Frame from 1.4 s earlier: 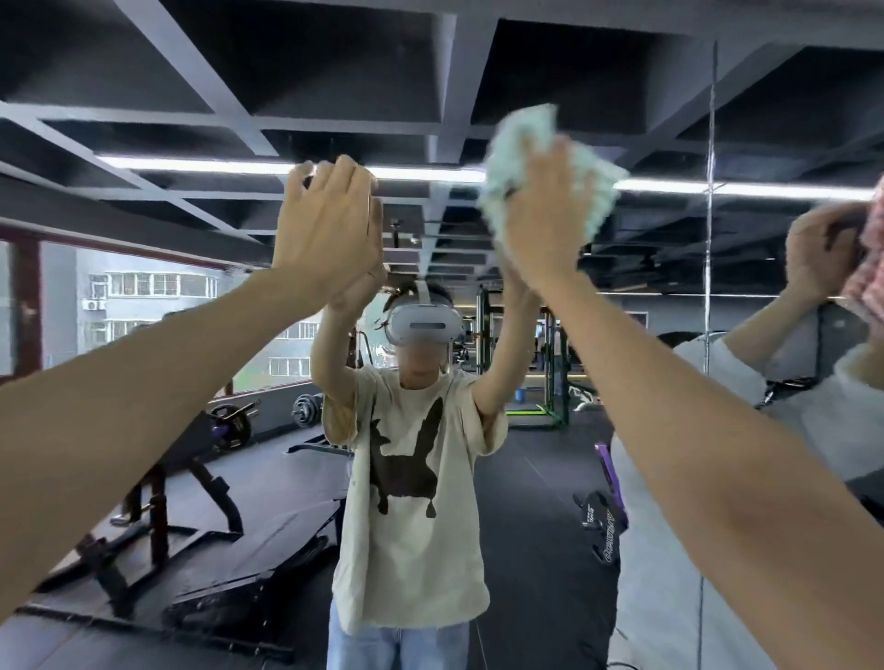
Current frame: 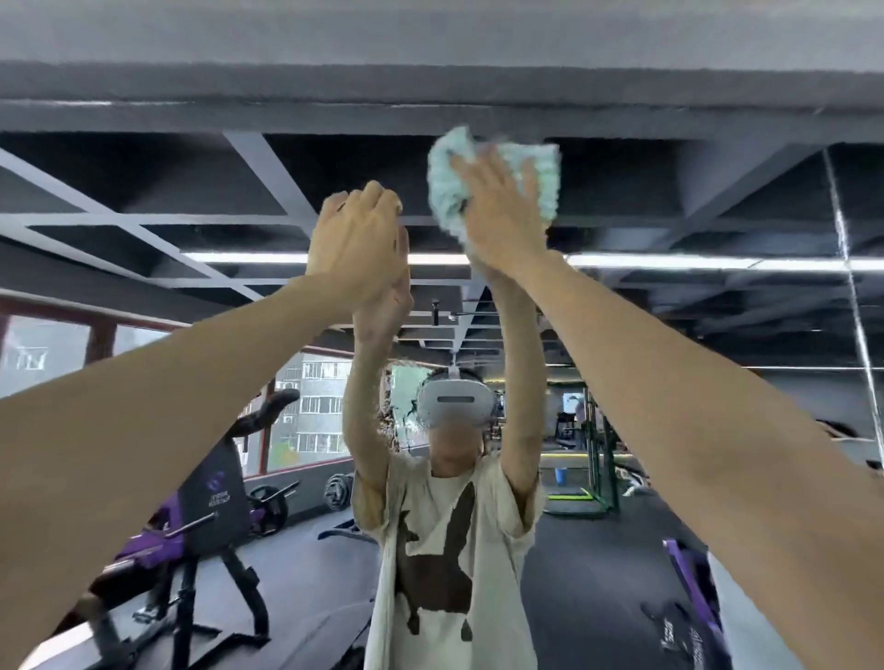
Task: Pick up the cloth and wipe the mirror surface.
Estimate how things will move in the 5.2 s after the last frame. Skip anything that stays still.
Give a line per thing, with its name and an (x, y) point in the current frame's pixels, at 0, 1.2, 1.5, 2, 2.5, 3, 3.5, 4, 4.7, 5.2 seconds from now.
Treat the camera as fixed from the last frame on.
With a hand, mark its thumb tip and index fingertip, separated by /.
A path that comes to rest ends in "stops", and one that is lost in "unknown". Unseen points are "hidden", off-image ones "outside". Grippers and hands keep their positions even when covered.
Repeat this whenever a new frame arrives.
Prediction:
mint green cloth: (493, 187) (470, 285) (432, 358) (425, 387) (568, 411) (681, 392) (760, 391) (702, 409) (742, 270) (692, 278)
left hand: (392, 239)/(391, 201) (343, 273)/(354, 232) (341, 328)/(338, 294) (291, 347)/(293, 314) (359, 361)/(372, 332) (462, 385)/(473, 356) (575, 394)/(587, 365) (634, 374)/(634, 356) (525, 366)/(532, 350) (490, 397)/(500, 380)
right hand: (471, 198)/(459, 142) (449, 296)/(433, 248) (398, 409)/(381, 351) (385, 414)/(378, 352) (532, 418)/(552, 362) (652, 376)/(694, 339) (728, 378)/(769, 339) (666, 440)/(645, 380) (729, 278)/(746, 220) (668, 286)/(669, 231)

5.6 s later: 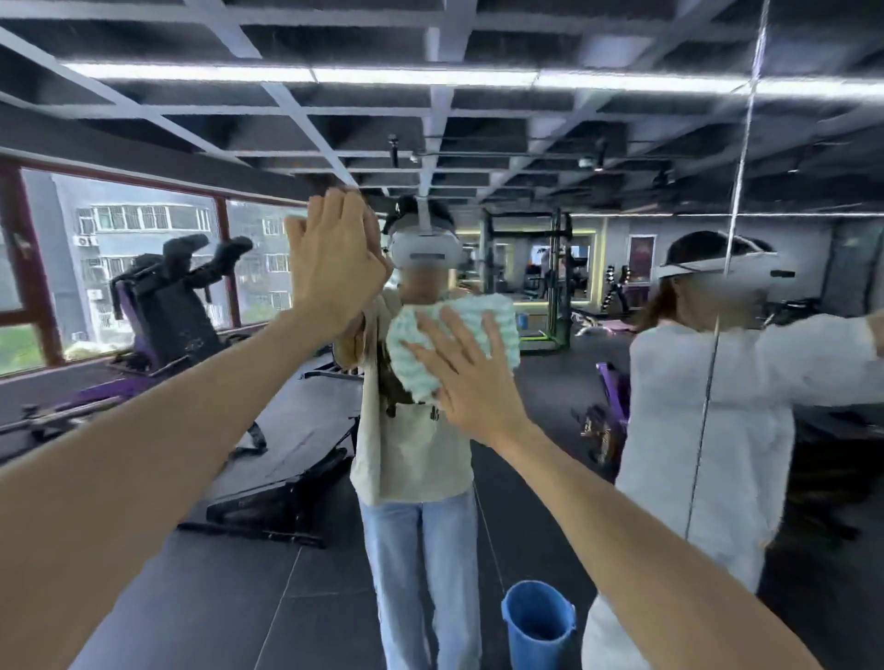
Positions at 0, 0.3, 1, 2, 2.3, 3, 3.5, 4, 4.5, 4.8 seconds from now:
mint green cloth: (453, 343) (492, 255) (631, 256) (592, 116) (576, 208) (510, 464) (524, 561) (527, 508) (543, 398) (633, 364)
left hand: (352, 253)/(364, 236) (332, 287)/(334, 261) (405, 351)/(404, 336) (358, 225)/(351, 198) (375, 286)/(365, 254) (403, 494)/(403, 475) (451, 594)/(450, 582) (396, 580)/(401, 566) (443, 467)/(455, 460) (472, 442)/(481, 443)
right hand: (434, 385)/(414, 332) (456, 286)/(459, 225) (615, 251)/(659, 207) (565, 117)/(586, 53) (545, 226)/(557, 165) (477, 480)/(483, 437) (496, 568)/(503, 539) (495, 512)/(509, 481) (517, 406)/(508, 369) (606, 366)/(628, 324)

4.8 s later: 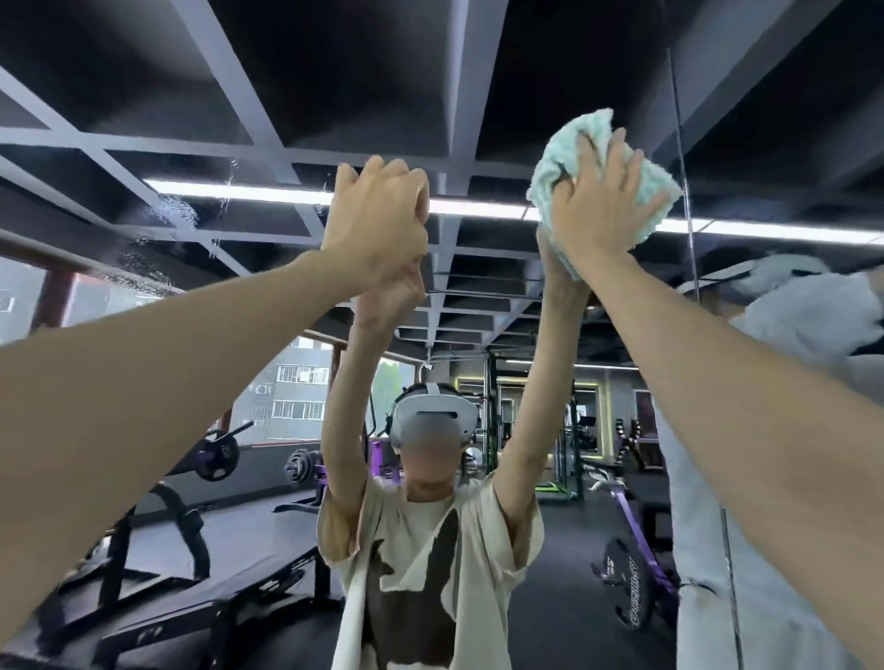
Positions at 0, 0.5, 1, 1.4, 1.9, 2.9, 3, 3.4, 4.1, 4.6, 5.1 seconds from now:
mint green cloth: (598, 187) (477, 287) (440, 258) (457, 241) (501, 277) (322, 300) (366, 301) (465, 357) (623, 298) (624, 357) (506, 482)
left hand: (409, 209)/(419, 212) (306, 297)/(327, 293) (219, 343)/(237, 338) (225, 371)/(239, 373) (231, 373)/(260, 371) (229, 351)/(236, 336) (254, 360)/(262, 344) (319, 387)/(330, 374) (376, 365)/(387, 357) (408, 404)/(416, 404) (374, 490)/(388, 479)
right hand: (568, 182)/(584, 138) (437, 294)/(452, 241) (410, 266)/(418, 205) (441, 250)/(439, 191) (487, 285)/(489, 226) (289, 328)/(265, 266) (339, 325)/(324, 265) (430, 378)/(426, 318) (609, 295)/(618, 239) (597, 359)/(613, 305) (459, 513)/(463, 446)

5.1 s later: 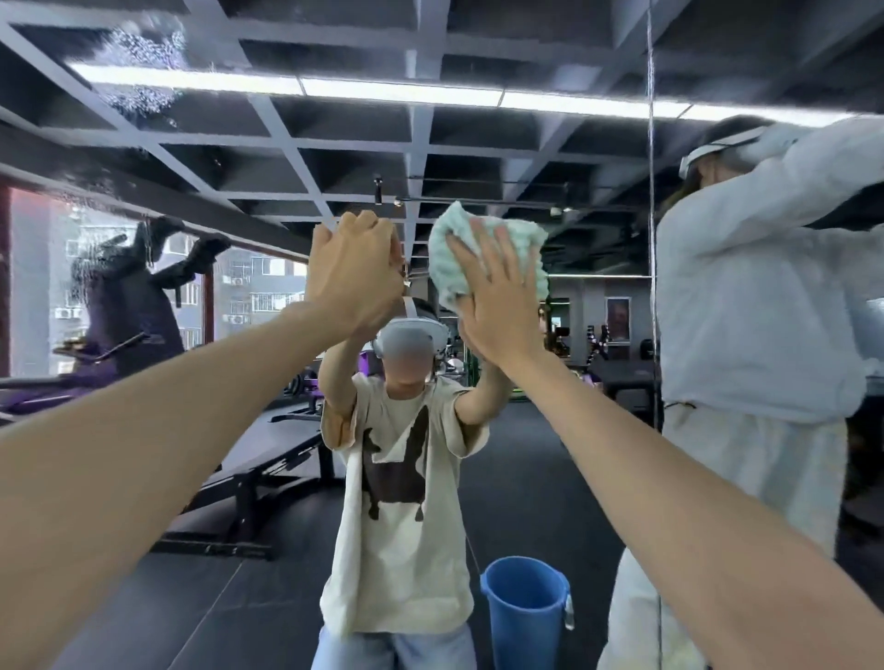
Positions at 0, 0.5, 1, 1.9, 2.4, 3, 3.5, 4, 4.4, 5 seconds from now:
mint green cloth: (488, 260) (556, 289) (529, 264) (502, 247) (442, 254) (451, 382) (458, 396) (548, 347) (545, 312) (570, 287)
left hand: (385, 255)/(395, 252) (373, 287)/(386, 280) (310, 301)/(323, 283) (279, 312)/(293, 269) (286, 325)/(289, 280) (316, 373)/(312, 330) (367, 376)/(370, 343) (405, 377)/(399, 339) (412, 334)/(425, 304) (421, 318)/(438, 288)
right hand: (451, 289)/(452, 234) (524, 295)/(550, 252) (488, 266)/(511, 220) (472, 264)/(483, 209) (402, 276)/(403, 213) (436, 416)/(414, 363) (443, 437)/(420, 389) (520, 356)/(537, 302) (493, 323)/(510, 265) (568, 296)/(536, 234)

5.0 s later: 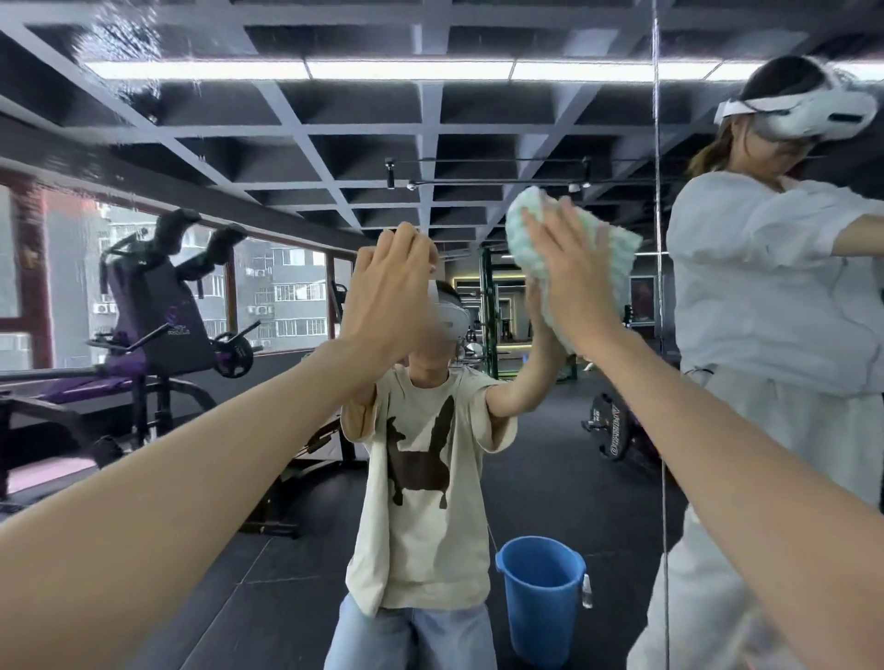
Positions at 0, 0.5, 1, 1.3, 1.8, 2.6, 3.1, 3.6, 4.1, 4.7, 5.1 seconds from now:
mint green cloth: (569, 258) (621, 376) (519, 352) (548, 331) (430, 348) (514, 448) (566, 480) (591, 509) (576, 534) (563, 474) outside
left hand: (410, 295)/(428, 263) (415, 370)/(423, 322) (352, 396)/(348, 331) (325, 404)/(310, 333) (231, 438)/(247, 357) (251, 477)/(263, 385) (343, 497)/(369, 419) (372, 537)/(398, 455) (365, 573)/(402, 492) (353, 606)/(399, 529) (324, 632)/(381, 558)
right hand: (568, 269)/(531, 203) (614, 383)/(628, 311) (503, 353)/(496, 293) (543, 334)/(525, 265) (423, 356)/(371, 301) (503, 450)/(530, 387) (555, 470)/(575, 410) (576, 505)/(605, 446) (567, 521)/(620, 484) (529, 495)/(538, 426) outside/(425, 666)

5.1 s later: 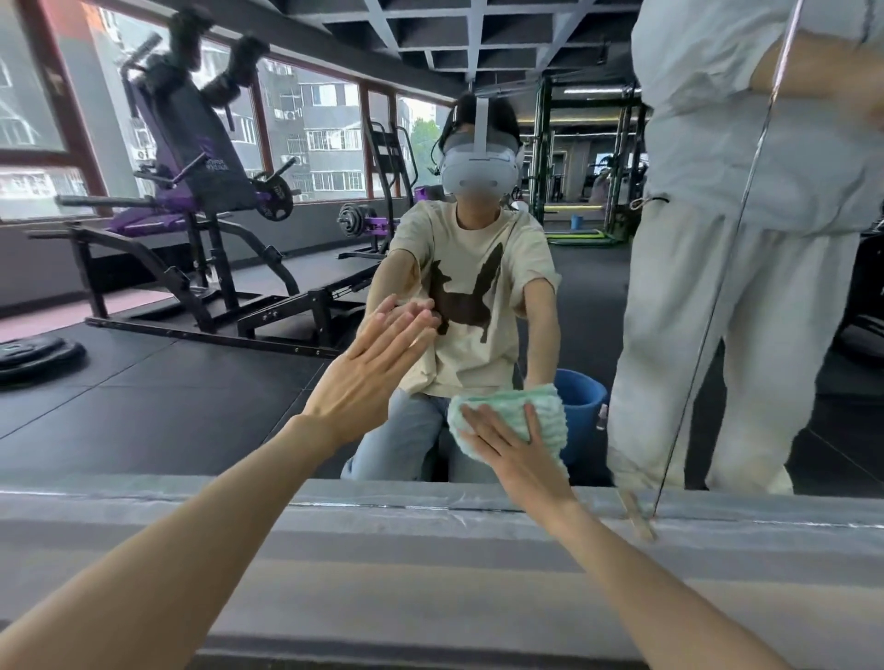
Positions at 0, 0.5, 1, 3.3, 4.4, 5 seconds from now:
mint green cloth: (508, 426) (456, 356) (453, 418) (627, 387) (571, 46) outside
left hand: (379, 373)/(428, 323) (338, 384)/(382, 324) (336, 419)/(374, 370) (408, 362)/(454, 308) (337, 104)/(380, 1) outside
right hand: (523, 448)/(463, 416) (455, 379)/(404, 347) (449, 435)/(403, 422) (607, 389)/(676, 376) (528, 56)/outside outside

